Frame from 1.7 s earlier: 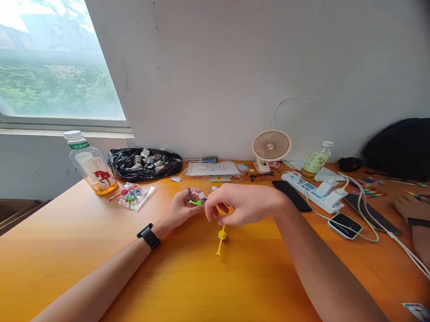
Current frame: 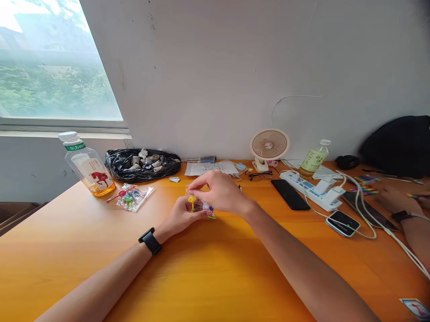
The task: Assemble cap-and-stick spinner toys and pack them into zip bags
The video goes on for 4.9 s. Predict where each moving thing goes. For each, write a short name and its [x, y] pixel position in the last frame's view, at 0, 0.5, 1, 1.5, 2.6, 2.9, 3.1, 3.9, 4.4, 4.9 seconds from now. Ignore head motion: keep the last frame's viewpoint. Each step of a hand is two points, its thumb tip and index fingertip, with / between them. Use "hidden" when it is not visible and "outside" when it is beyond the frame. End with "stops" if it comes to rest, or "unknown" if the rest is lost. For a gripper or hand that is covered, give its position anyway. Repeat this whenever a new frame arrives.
clear zip bag of spinners: [204, 208] [203, 205] [213, 219] [212, 234] [214, 225] [215, 225] [217, 229] [214, 232] [213, 225] [214, 226]
white spinner toy: hidden hidden [215, 219] [218, 233] [219, 228] [220, 226] [223, 233] [219, 232] hidden hidden
yellow spinner toy: [192, 199] [194, 204] [203, 227] [203, 238] [204, 233] [205, 233] [208, 239] [204, 238] [204, 231] [204, 231]
left hand: [212, 212]/[204, 215] [211, 206]/[207, 205] [217, 210]/[216, 206] [212, 204]/[213, 204] [203, 198]/[203, 198] [207, 201]/[204, 194] [211, 203]/[208, 193] [207, 203]/[208, 205] [200, 201]/[203, 200] [207, 204]/[205, 196]
right hand: [193, 191]/[189, 195] [198, 182]/[203, 186] [217, 196]/[218, 185] [220, 206]/[221, 210] [230, 199]/[225, 201] [226, 201]/[225, 191] [220, 207]/[219, 205] [225, 206]/[222, 205] [230, 203]/[225, 201] [225, 203]/[224, 197]

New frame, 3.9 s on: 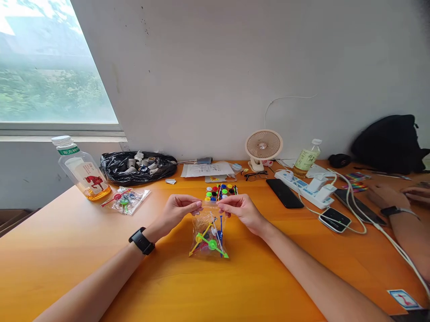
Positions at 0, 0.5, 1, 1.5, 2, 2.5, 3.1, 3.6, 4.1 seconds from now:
clear zip bag of spinners: [209, 232] [209, 225] [209, 226] [208, 222] [209, 232] [207, 240] [205, 228] [173, 206] [134, 192]
yellow spinner toy: [199, 238] [199, 232] [199, 231] [199, 227] [201, 236] [198, 240] [196, 231] [164, 212] hidden
left hand: [202, 204]/[203, 206] [195, 201]/[198, 200] [202, 204]/[200, 197] [197, 203]/[200, 201] [207, 210]/[202, 206] [212, 214]/[212, 216] [204, 207]/[202, 210] [173, 188]/[171, 190] [146, 205]/[143, 207]
right hand: [219, 206]/[217, 205] [224, 203]/[220, 201] [219, 203]/[219, 197] [223, 203]/[220, 202] [214, 209]/[213, 212] [210, 216]/[210, 218] [218, 209]/[222, 213] [222, 201]/[226, 208] [222, 199]/[224, 208]

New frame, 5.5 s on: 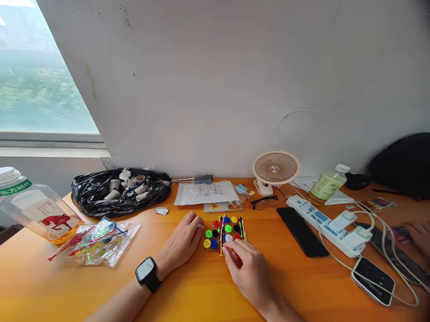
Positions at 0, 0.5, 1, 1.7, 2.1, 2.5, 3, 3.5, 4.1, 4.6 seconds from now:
white plastic cap: hidden hidden hidden [212, 292] [215, 301] stops
white arrow stick: hidden hidden hidden hidden hidden hidden [221, 280] [218, 285] [218, 287] [216, 293]
left hand: [201, 226]/[204, 230] [199, 223]/[199, 231] [202, 226]/[199, 234] [216, 289]/[218, 283] [221, 310]/[222, 294] [209, 286]/[201, 267] [211, 292]/[214, 289] [211, 296]/[219, 297] [215, 308]/[220, 308] [216, 315]/[220, 301]
right hand: [227, 248]/[225, 254] [227, 247]/[223, 251] [224, 246]/[221, 247] [222, 240]/[222, 244] [224, 240]/[223, 245] [235, 238]/[234, 242] [228, 276]/[230, 279] [219, 288]/[223, 286] [219, 289]/[222, 287] [224, 276]/[225, 275]

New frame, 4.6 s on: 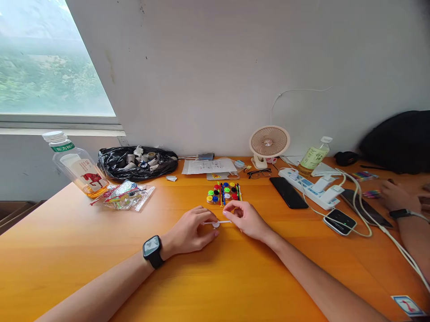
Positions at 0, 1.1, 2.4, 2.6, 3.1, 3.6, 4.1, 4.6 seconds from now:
white plastic cap: [216, 224] [216, 223] [216, 223] [216, 223] [216, 223] [215, 223] [224, 216] [252, 215]
white arrow stick: [217, 223] [216, 223] [216, 223] [216, 223] [216, 223] [215, 221] [221, 215] [248, 215]
left hand: [217, 231]/[220, 225] [198, 206]/[202, 208] [200, 209]/[204, 211] [200, 209]/[205, 211] [200, 209]/[205, 211] [204, 206]/[206, 211] stops
right hand: [223, 213]/[224, 215] [228, 206]/[230, 213] [226, 213]/[225, 215] [225, 216]/[221, 217] [221, 221]/[217, 222] [220, 223]/[217, 220] [222, 215]/[222, 217] [247, 216]/[249, 216]

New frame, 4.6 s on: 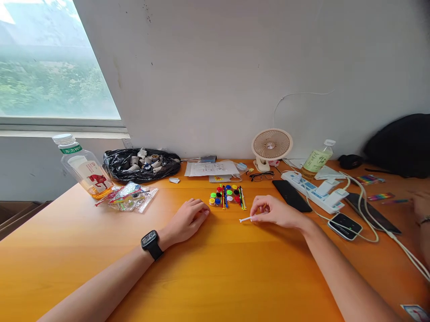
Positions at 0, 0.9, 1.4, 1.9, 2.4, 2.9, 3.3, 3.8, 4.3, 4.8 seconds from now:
white plastic cap: [255, 218] [263, 224] stops
white arrow stick: [251, 218] [258, 223] [264, 223] [270, 222] stops
red plastic cap: [219, 190] [219, 190] [219, 190] [213, 190] [207, 189] [217, 229] stops
red arrow stick: hidden hidden hidden hidden hidden hidden hidden [222, 202] [216, 223] [216, 225]
left hand: [208, 211]/[210, 216] [207, 214]/[211, 216] [207, 203]/[209, 200] [221, 189]/[221, 187] [215, 192]/[215, 195] [220, 236]/[223, 226] [222, 236]/[221, 223] [214, 217]/[210, 206] [217, 225]/[214, 230] [217, 230]/[221, 228]
right hand: [249, 219]/[252, 219] [259, 225]/[263, 226] [262, 222]/[259, 216] [236, 194]/[235, 199] [224, 195]/[223, 198] [224, 193]/[223, 196] [225, 186]/[223, 188] [223, 202]/[224, 208] [220, 225]/[223, 223] [222, 227]/[224, 225]

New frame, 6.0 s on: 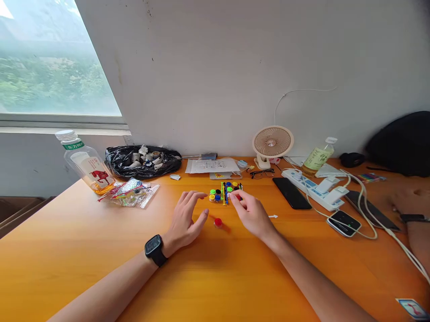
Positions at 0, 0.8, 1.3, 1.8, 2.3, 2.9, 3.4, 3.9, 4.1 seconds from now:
left hand: [206, 209]/[209, 199] [197, 196]/[193, 217] [193, 196]/[199, 206] [185, 198]/[191, 190] [187, 199]/[194, 202] [188, 212]/[192, 208] [198, 199]/[203, 196] [201, 204]/[206, 193] [201, 209]/[215, 196]
right hand: [229, 196]/[228, 203] [257, 192]/[245, 188] [252, 189]/[245, 183] [261, 196]/[254, 202] [251, 200]/[243, 200] [247, 203]/[239, 206] [227, 212]/[219, 214] [225, 216]/[215, 216] [221, 222]/[213, 222]

